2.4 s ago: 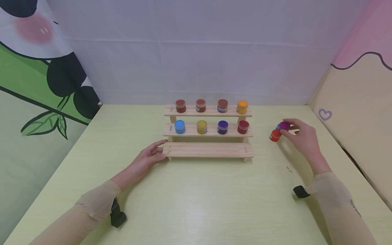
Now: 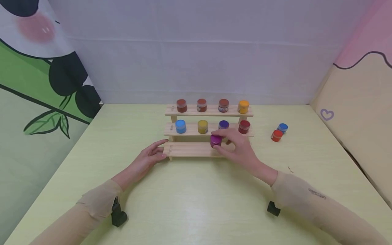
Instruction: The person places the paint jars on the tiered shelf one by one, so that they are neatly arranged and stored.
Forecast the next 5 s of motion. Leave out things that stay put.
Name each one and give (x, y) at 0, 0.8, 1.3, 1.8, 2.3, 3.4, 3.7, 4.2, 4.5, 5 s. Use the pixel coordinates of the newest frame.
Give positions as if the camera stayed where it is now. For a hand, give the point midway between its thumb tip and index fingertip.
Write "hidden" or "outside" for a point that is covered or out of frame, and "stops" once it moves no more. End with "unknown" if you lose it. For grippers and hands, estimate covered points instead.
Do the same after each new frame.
purple paint jar: (216, 140) (191, 148) (183, 147) stops
right hand: (208, 141) (185, 148) (178, 147) stops

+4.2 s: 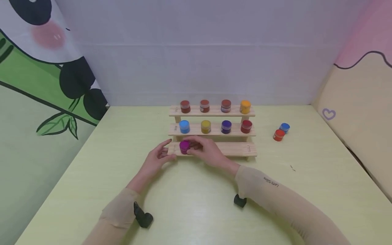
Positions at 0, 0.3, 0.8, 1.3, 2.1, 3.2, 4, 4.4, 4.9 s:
right hand: (180, 146) (180, 146) (180, 146) (182, 145) (203, 137) (240, 117) (262, 122) (266, 127) (267, 130)

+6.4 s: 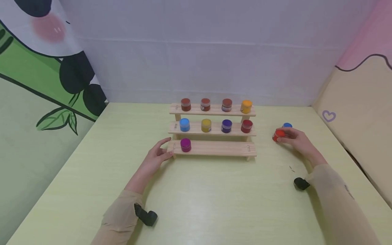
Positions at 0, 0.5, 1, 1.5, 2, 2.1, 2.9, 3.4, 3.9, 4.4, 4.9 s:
bright red paint jar: (279, 135) (279, 135) (277, 135) (274, 128) (275, 117) (275, 115) (262, 107) (242, 119) (226, 131) (216, 141) (211, 144)
right hand: (271, 134) (271, 134) (269, 132) (266, 127) (267, 115) (267, 113) (254, 105) (234, 117) (219, 131) (208, 141) (204, 143)

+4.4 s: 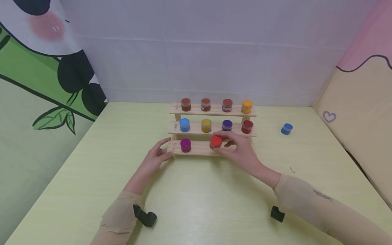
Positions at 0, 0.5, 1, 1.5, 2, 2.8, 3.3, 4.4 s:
bright red paint jar: (216, 142) (211, 144) (208, 146) stops

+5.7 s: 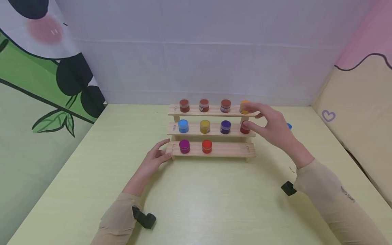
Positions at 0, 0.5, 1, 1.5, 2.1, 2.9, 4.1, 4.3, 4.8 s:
blue paint jar: (288, 127) (288, 127) (288, 127) (288, 127) (286, 128) (285, 128) (272, 116) (268, 115) (257, 119)
right hand: (239, 115) (255, 113) (267, 116) (274, 120) (277, 124) (278, 125) (265, 114) (262, 114) (251, 118)

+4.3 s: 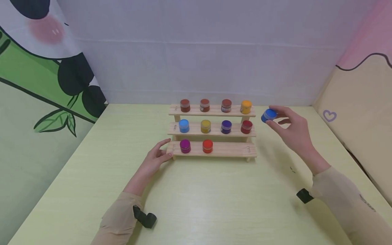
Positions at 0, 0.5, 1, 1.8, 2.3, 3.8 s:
blue paint jar: (269, 116) (258, 119) (243, 128) (233, 141) (231, 146) (231, 146)
right hand: (263, 114) (252, 118) (237, 128) (227, 139) (224, 144) (224, 146)

